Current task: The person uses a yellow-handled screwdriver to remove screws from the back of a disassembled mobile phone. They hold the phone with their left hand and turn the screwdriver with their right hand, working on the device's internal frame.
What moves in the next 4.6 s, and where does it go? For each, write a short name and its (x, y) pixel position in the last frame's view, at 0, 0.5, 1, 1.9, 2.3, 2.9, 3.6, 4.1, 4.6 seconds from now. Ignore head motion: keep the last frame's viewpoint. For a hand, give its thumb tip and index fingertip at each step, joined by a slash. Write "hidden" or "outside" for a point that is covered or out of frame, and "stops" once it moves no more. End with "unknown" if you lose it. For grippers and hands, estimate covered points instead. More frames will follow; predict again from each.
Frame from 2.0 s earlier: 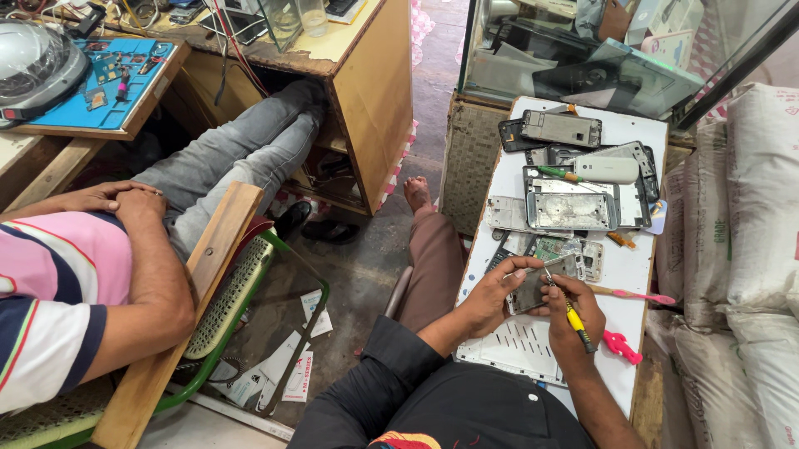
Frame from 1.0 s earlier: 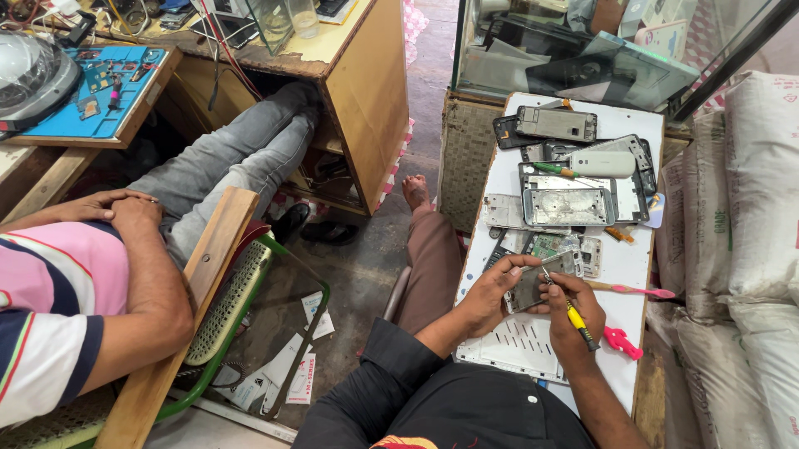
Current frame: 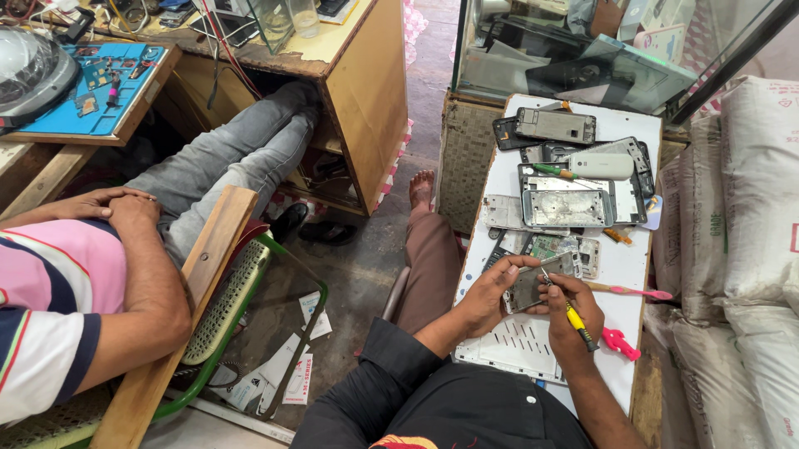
yellow-handled screwdriver: (574, 317) (574, 318) (574, 320) (575, 319) (577, 324) (591, 331) (595, 331) (586, 332) (579, 336)
left hand: (513, 265)/(535, 264) (504, 260)/(535, 264) (507, 262)/(534, 266) (508, 263)/(535, 265) (510, 266)/(535, 264) (506, 263)/(536, 261) (528, 300)/(547, 275) (532, 299)/(545, 275) (504, 261)/(539, 269)
right hand: (553, 289)/(551, 277) (553, 290)/(551, 278) (552, 291)/(551, 278) (555, 290)/(551, 277) (558, 294)/(555, 281) (579, 295)/(578, 286) (584, 296)/(584, 284) (572, 300)/(571, 286) (565, 303)/(566, 288)

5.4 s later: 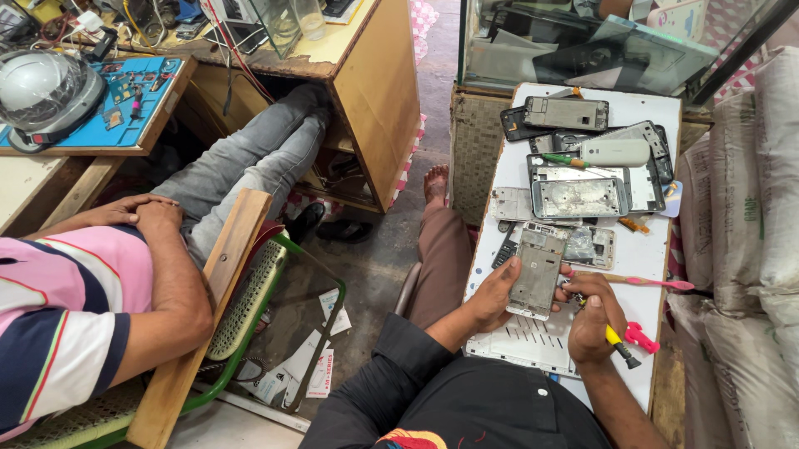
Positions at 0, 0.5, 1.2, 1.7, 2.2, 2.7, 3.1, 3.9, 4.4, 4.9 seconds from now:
yellow-handled screwdriver: (611, 334) (611, 333) (610, 328) (614, 329) (604, 320) stops
right hand: (594, 299)/(572, 288) (601, 300)/(575, 290) (600, 292)/(574, 285) (610, 294)/(577, 289) (591, 283)/(570, 272) (598, 285)/(572, 281) stops

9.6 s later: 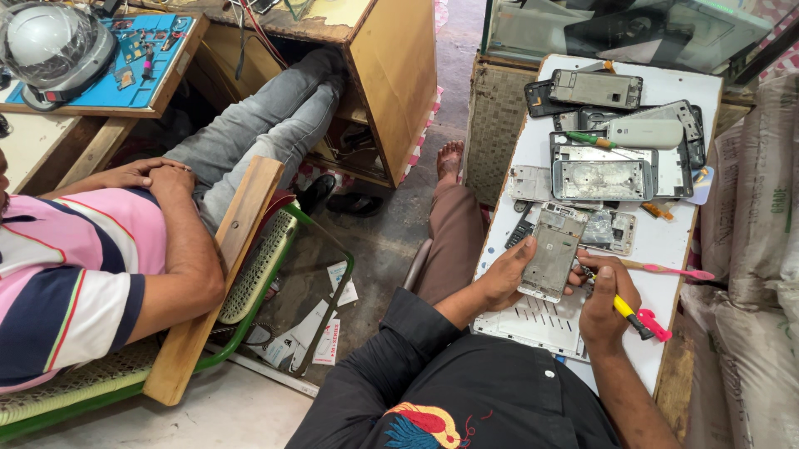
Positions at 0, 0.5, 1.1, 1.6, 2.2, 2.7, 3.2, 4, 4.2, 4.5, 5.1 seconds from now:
silver phone frame with white edges: (553, 252) (553, 252) (552, 253) (553, 254) (553, 254) (545, 266) (534, 234) (551, 238) (554, 237) (554, 235) (532, 230)
yellow-handled screwdriver: (621, 306) (620, 306) (623, 309) (619, 308) (612, 309) (609, 308) (591, 327) (576, 312) (576, 311) (581, 305) (572, 304)
left hand: (528, 235)/(565, 244) (528, 235)/(567, 243) (528, 237)/(567, 244) (527, 236)/(570, 247) (533, 239)/(567, 247) (527, 249)/(552, 250) (512, 242)/(543, 227) (543, 254)/(563, 242) (546, 251)/(570, 239) (539, 243)/(566, 241) (529, 234)/(559, 231)
right hand: (609, 267)/(584, 262) (606, 267)/(583, 263) (614, 273)/(583, 265) (604, 271)/(588, 261) (589, 270)/(598, 262) (580, 273)/(594, 264) (547, 290)/(563, 289) (545, 282)/(555, 279) (547, 286)/(555, 280) (539, 293)/(550, 279) (534, 290)/(540, 277)

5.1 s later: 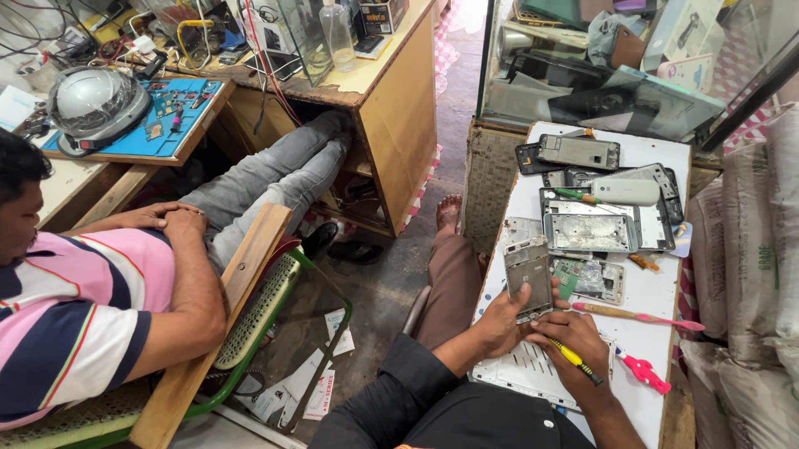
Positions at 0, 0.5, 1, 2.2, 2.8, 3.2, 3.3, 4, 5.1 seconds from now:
silver phone frame with white edges: (528, 279) (521, 278) (517, 279) (506, 284) (497, 282) (494, 282) (494, 283) (496, 284) (506, 311)
yellow-handled screwdriver: (569, 354) (580, 350) (572, 360) (566, 366) (558, 374) (549, 377) (549, 378) (556, 381) (581, 372)
left hand: (525, 283)/(554, 281) (521, 287)/(546, 271) (528, 290)/(545, 270) (512, 290)/(539, 277) (502, 289)/(533, 276) (502, 291)/(530, 279) (502, 290)/(530, 280) (502, 291)/(535, 282) (529, 329)/(541, 297)
right hand: (532, 340)/(537, 326) (539, 329)/(544, 319) (533, 337)/(540, 328) (530, 333)/(538, 326) (518, 338)/(530, 332) (509, 345)/(520, 338) (510, 345)/(521, 338) (515, 345)/(528, 339) (544, 331)/(554, 333)

